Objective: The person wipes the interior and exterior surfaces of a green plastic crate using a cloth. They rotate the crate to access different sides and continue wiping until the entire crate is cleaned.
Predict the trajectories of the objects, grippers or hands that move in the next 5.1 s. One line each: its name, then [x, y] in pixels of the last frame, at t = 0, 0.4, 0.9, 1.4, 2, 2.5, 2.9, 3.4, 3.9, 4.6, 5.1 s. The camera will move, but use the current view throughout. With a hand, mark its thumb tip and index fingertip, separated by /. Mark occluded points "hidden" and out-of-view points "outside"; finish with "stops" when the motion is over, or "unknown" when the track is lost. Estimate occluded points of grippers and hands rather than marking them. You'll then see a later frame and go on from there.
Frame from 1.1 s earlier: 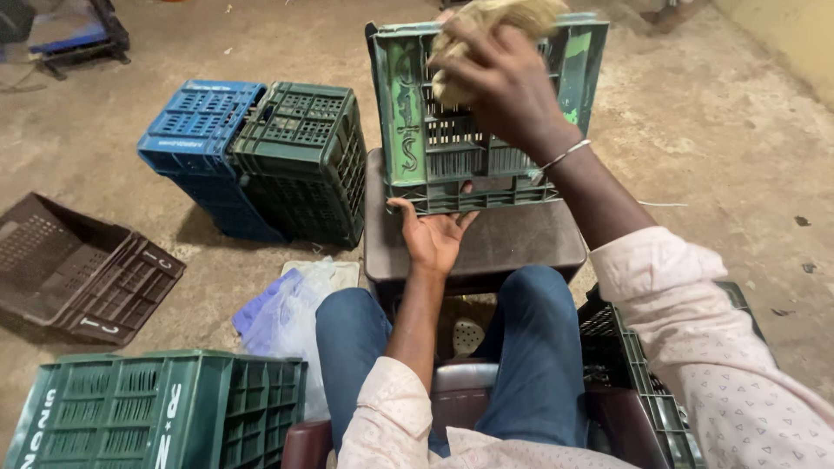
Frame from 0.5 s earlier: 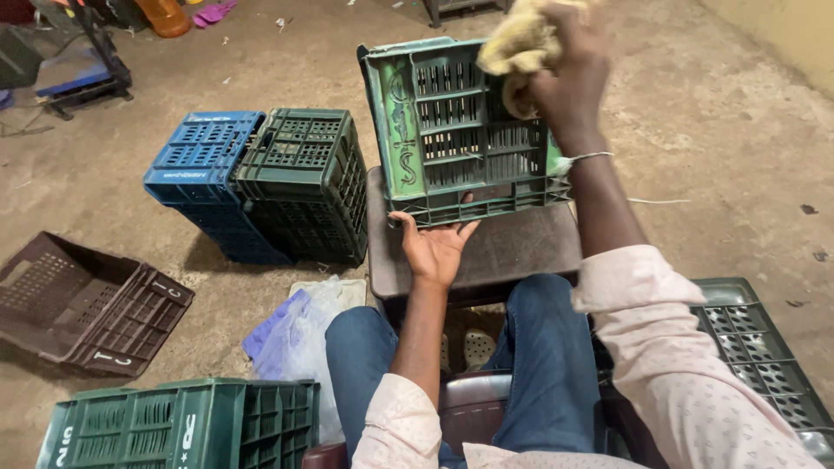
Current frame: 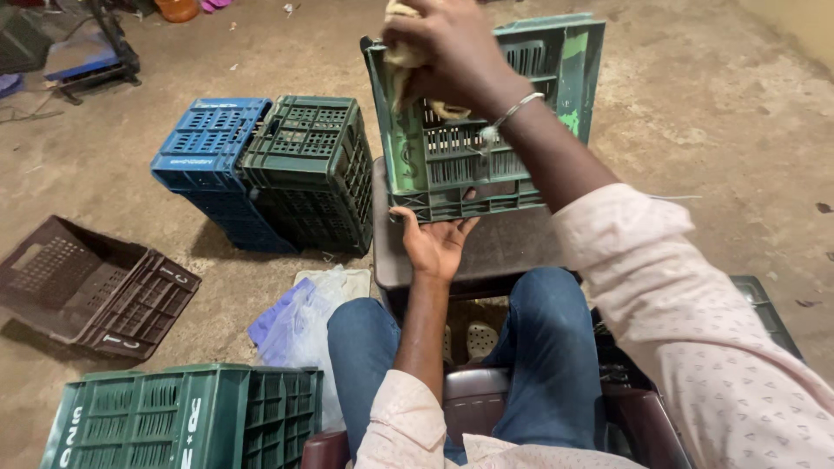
yellowish-beige cloth: [409, 55] [576, 83] [565, 79] [550, 200] [546, 141] [490, 200] [467, 185] [477, 191] [462, 178] [571, 182] [457, 137]
left hand: [390, 206]/[437, 178] [391, 208]/[432, 178] [385, 209]/[425, 182] [385, 206]/[426, 178] [389, 212]/[430, 185] [385, 211]/[422, 187] [388, 206]/[430, 178] [385, 208]/[435, 185] [398, 215]/[453, 187] [380, 221]/[438, 185] [383, 228]/[447, 197]
right hand: [407, 87]/[395, 40] [551, 110]/[579, 80] [569, 68]/[583, 46] [543, 221]/[555, 201] [543, 170]/[558, 143] [485, 226]/[503, 204] [469, 205]/[490, 178] [477, 223]/[480, 201] [449, 226]/[458, 193] [558, 202]/[576, 185] [451, 136]/[446, 133]

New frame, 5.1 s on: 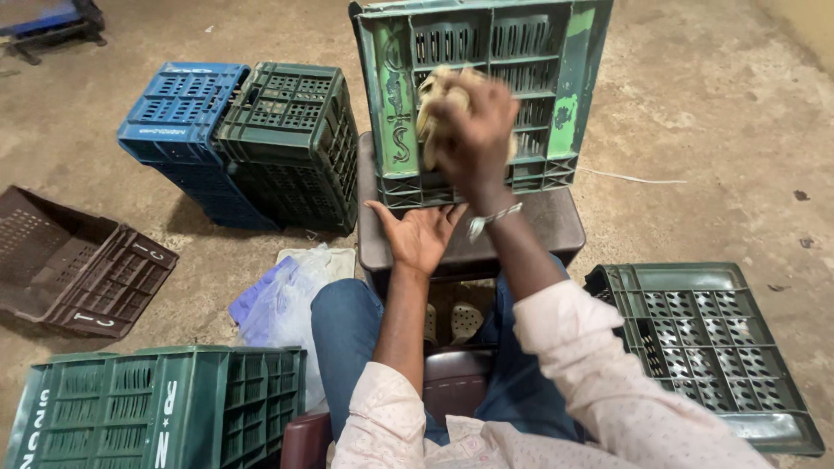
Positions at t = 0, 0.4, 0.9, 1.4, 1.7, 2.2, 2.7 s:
green plastic crate with light green paint patches: [478, 102] [480, 102] [465, 110] [476, 108] [471, 108] [471, 111] [499, 137]
yellowish-beige cloth: [447, 111] [443, 97] [548, 35] [552, 187] [589, 60] [530, 268] [500, 301]
left hand: [367, 207]/[435, 176] [373, 198]/[432, 171] [373, 201]/[420, 168] [375, 205]/[424, 173] [373, 209]/[421, 180] [368, 218]/[419, 190] [388, 279]/[432, 261]
right hand: [440, 110]/[435, 106] [444, 134]/[434, 105] [567, 42]/outside [574, 192]/[581, 160] [616, 58]/[641, 23] [547, 243]/[555, 228] [535, 266]/[514, 268]

